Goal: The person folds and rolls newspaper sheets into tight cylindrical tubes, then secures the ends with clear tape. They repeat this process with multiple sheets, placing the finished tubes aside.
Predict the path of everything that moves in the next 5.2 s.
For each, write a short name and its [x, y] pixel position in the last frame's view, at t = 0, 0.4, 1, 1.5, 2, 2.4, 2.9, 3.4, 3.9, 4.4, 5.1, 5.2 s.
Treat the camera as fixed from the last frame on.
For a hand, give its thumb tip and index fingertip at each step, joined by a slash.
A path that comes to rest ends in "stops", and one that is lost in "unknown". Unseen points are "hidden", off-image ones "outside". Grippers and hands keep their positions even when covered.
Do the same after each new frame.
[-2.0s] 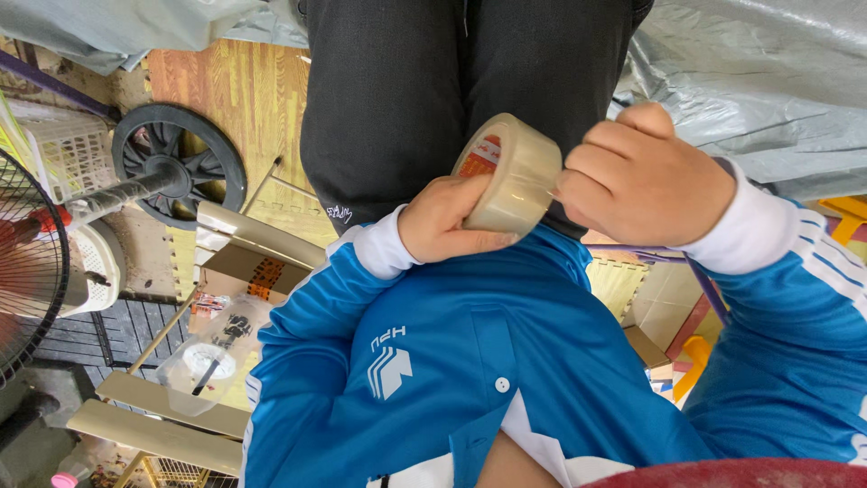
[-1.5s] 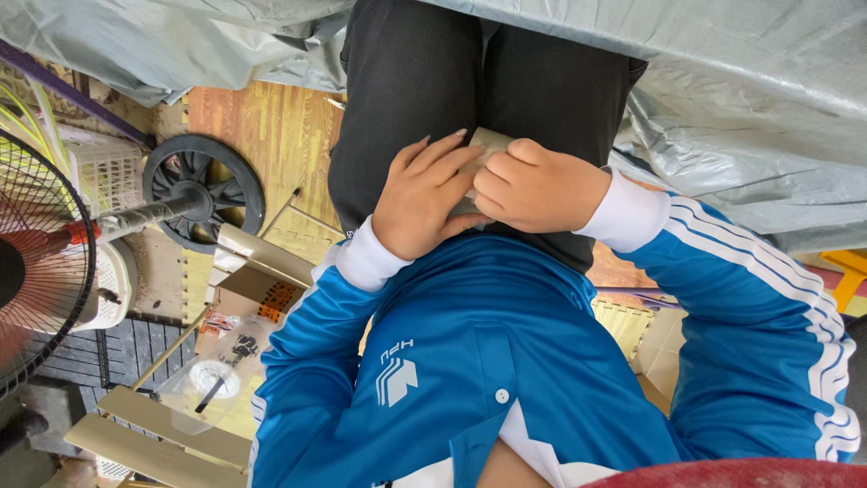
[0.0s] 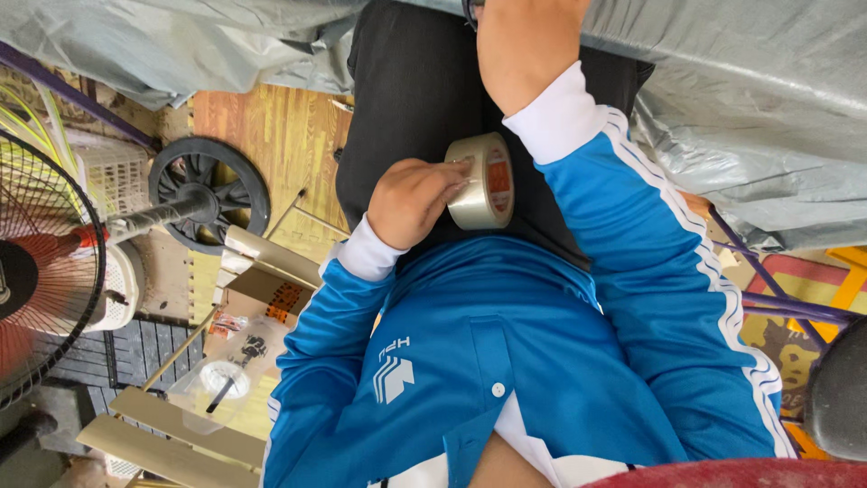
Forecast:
black-handled scissors: hidden hidden [530, 168] [518, 169] [475, 60] [449, 13] outside stops
small piece of clear tape: hidden hidden hidden hidden [328, 141] [376, 142] [472, 147] [659, 80] hidden hidden hidden hidden
left hand: [458, 187]/[459, 177] [458, 182]/[454, 176] [458, 186]/[448, 175] [453, 180]/[445, 168] [323, 138]/[307, 106] [366, 138]/[365, 122] [459, 143]/[464, 74] [429, 97]/[447, 42] outside [580, 5]/outside [589, 15]/outside [582, 7]/outside

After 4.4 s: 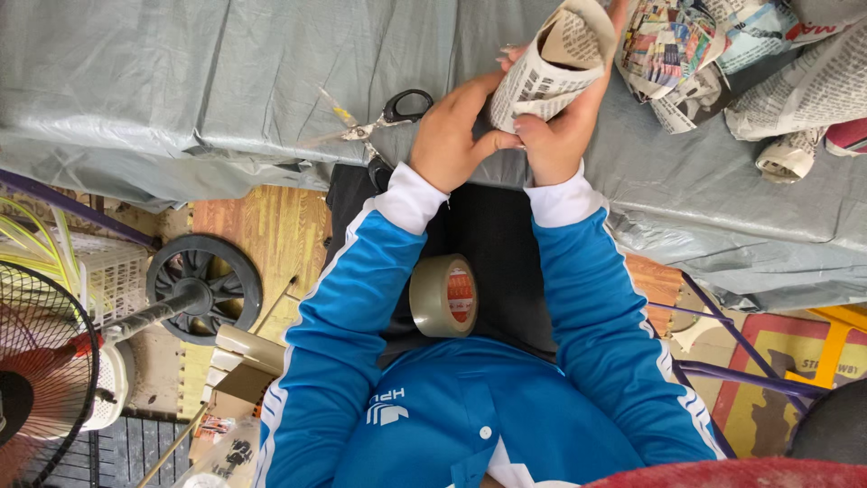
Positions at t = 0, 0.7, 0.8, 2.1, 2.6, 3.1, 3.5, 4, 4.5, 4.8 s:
small piece of clear tape: hidden hidden hidden [558, 161] [538, 196] [562, 180] [607, 126] [643, 62] [604, 102] [610, 93]
rolled newspaper tube: [553, 68] [575, 75] [562, 83] [514, 140] [523, 130] [523, 112] stops
left hand: [519, 143]/[498, 74] [529, 148]/[503, 80] [522, 142]/[498, 82] [528, 144]/[513, 86] [524, 144]/[520, 79] [504, 155]/[527, 72] [544, 152]/[540, 67] [531, 152]/[518, 61] [488, 141]/[487, 72] [513, 140]/[519, 69]
right hand: [523, 108]/[603, 19] [527, 102]/[616, 24] [515, 103]/[594, 29] [500, 141]/[507, 134] [501, 183]/[535, 166] [514, 145]/[524, 146] [525, 157]/[631, 119] [548, 144]/[639, 79] [545, 139]/[612, 102] [544, 140]/[614, 97]

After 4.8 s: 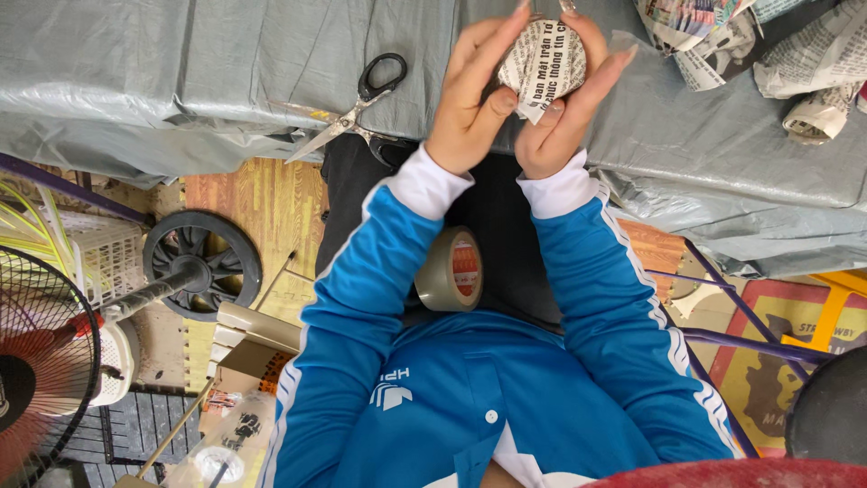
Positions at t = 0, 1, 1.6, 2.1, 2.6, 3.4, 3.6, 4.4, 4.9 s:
small piece of clear tape: [627, 46] hidden [472, 18] [466, 23] [465, 23] [478, 50] hidden hidden hidden
rolled newspaper tube: [542, 65] [467, 21] [476, 36] [471, 43] [473, 41] [495, 39] [500, 39] [450, 27] [451, 24]
left hand: [520, 102]/[528, 20] [472, 32]/outside [446, 22]/outside [452, 23]/outside [457, 27]/[453, 0] [465, 48]/[466, 25] [466, 50]/[463, 24] [464, 46]/[439, 2] [445, 14]/outside
right hand: [554, 102]/[633, 50] [488, 37]/outside [498, 39]/[511, 32] [468, 54]/[490, 28] [469, 43]/[498, 22] [484, 61]/outside [486, 28]/[483, 4] [479, 27]/outside [467, 61]/outside

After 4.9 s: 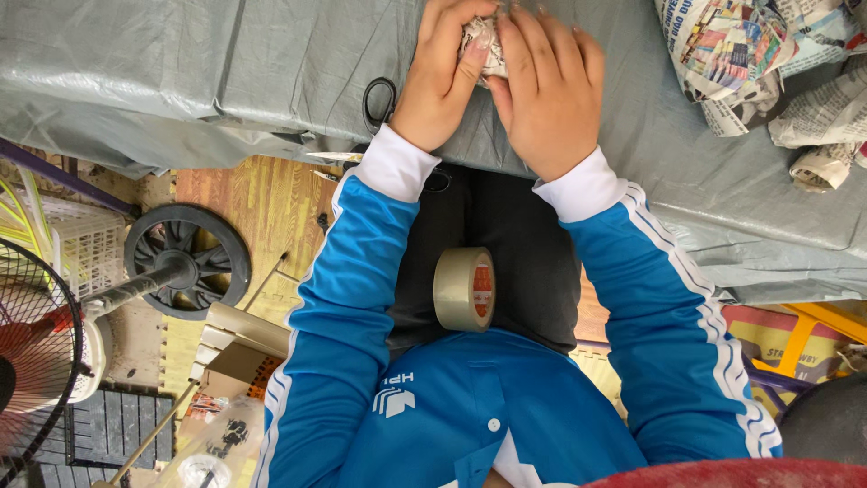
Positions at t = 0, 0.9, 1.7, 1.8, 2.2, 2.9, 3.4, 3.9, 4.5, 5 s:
black-handled scissors: [370, 136] [370, 136] [426, 168] [433, 181] [545, 63] [550, 51] stops
rolled newspaper tube: [485, 47] [532, 58] [528, 53] [549, 50] [351, 68] [555, 249] [533, 242] [522, 262] [522, 281] [539, 257]
left hand: [481, 38]/[487, 6] [483, 34]/[499, 8] [518, 92]/outside [520, 101]/outside [344, 143]/[314, 84] [489, 227]/[524, 195] [531, 267]/[529, 196] [513, 291]/[528, 227] [479, 314]/[542, 291] [504, 271]/[546, 229]
right hand: [495, 82]/[510, 24] [424, 219]/[418, 197] [434, 187]/[436, 171] [445, 190]/[449, 176] [552, 126]/[564, 122] [542, 294]/[591, 217] [504, 286]/[570, 255] [541, 318]/[540, 292] [562, 332]/[551, 221] [616, 234]/[565, 202]

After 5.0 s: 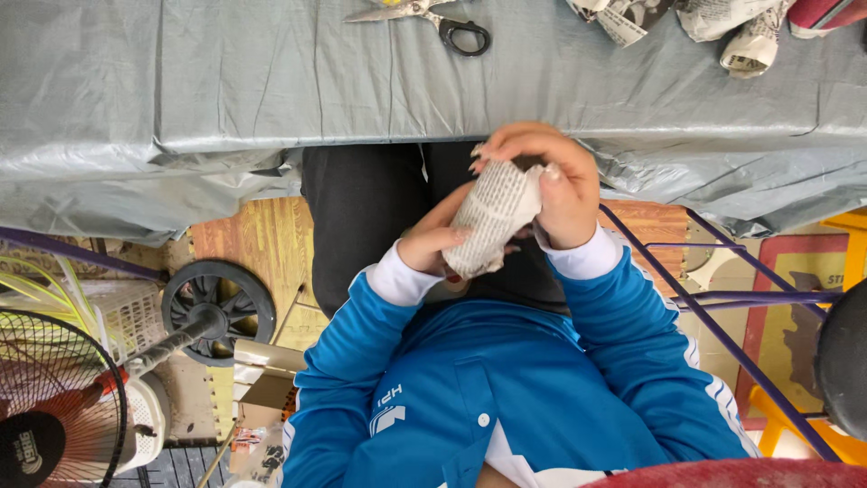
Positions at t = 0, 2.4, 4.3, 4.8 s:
left hand: [465, 239]/[506, 193] [449, 185]/[451, 170] [438, 113]/[435, 102] [437, 111]/[435, 99]
right hand: [546, 171]/[499, 156] outside unknown

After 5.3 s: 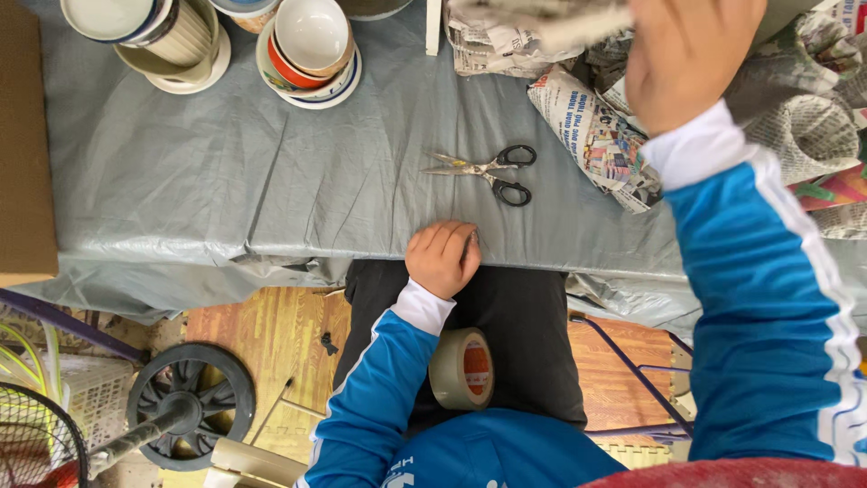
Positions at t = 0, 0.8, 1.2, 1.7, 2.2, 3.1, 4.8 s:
newspaper sheet with photo: [555, 20] [501, 237] [494, 255] [464, 235] [468, 202] [456, 151] [463, 152]
left hand: [469, 238]/[469, 228] [472, 267]/[466, 264] [459, 273]/[434, 292] [364, 260]/[385, 264] [397, 274]/[384, 285] [460, 231]/[459, 191] [465, 233]/[462, 190]
right hand: [634, 62]/[615, 37] [513, 266]/[570, 208] [505, 280]/[531, 232] [559, 243]/[563, 241] [552, 187]/[559, 181] unknown

